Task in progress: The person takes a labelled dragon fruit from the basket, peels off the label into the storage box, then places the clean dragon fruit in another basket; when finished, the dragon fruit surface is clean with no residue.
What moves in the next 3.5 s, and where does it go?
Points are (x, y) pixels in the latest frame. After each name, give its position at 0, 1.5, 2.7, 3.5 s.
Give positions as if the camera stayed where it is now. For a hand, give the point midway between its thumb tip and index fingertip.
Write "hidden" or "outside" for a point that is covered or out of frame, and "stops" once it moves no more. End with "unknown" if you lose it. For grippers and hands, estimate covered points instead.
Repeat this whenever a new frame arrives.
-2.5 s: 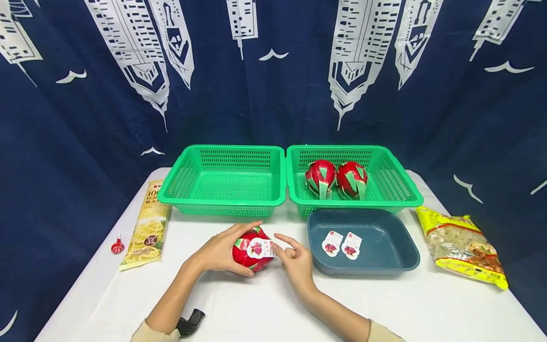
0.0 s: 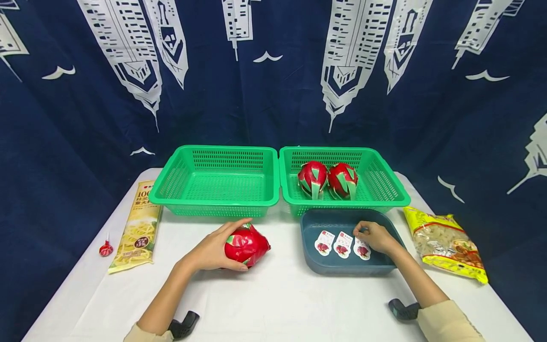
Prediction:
red dragon fruit: (246, 247) (247, 246) (322, 171) (345, 185)
left hand: (255, 243) (255, 243) (326, 173) (352, 181)
right hand: (361, 234) (362, 244) (400, 192) (400, 191)

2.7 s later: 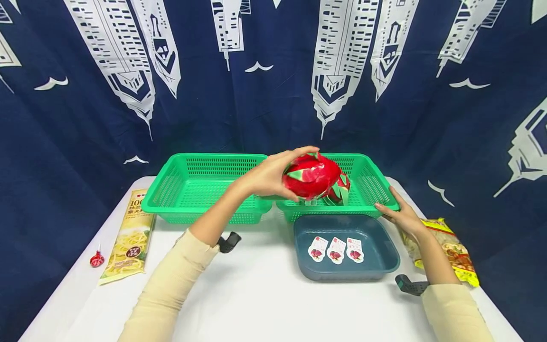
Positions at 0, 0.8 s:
red dragon fruit: (312, 177) (336, 189)
left hand: (315, 178) (343, 186)

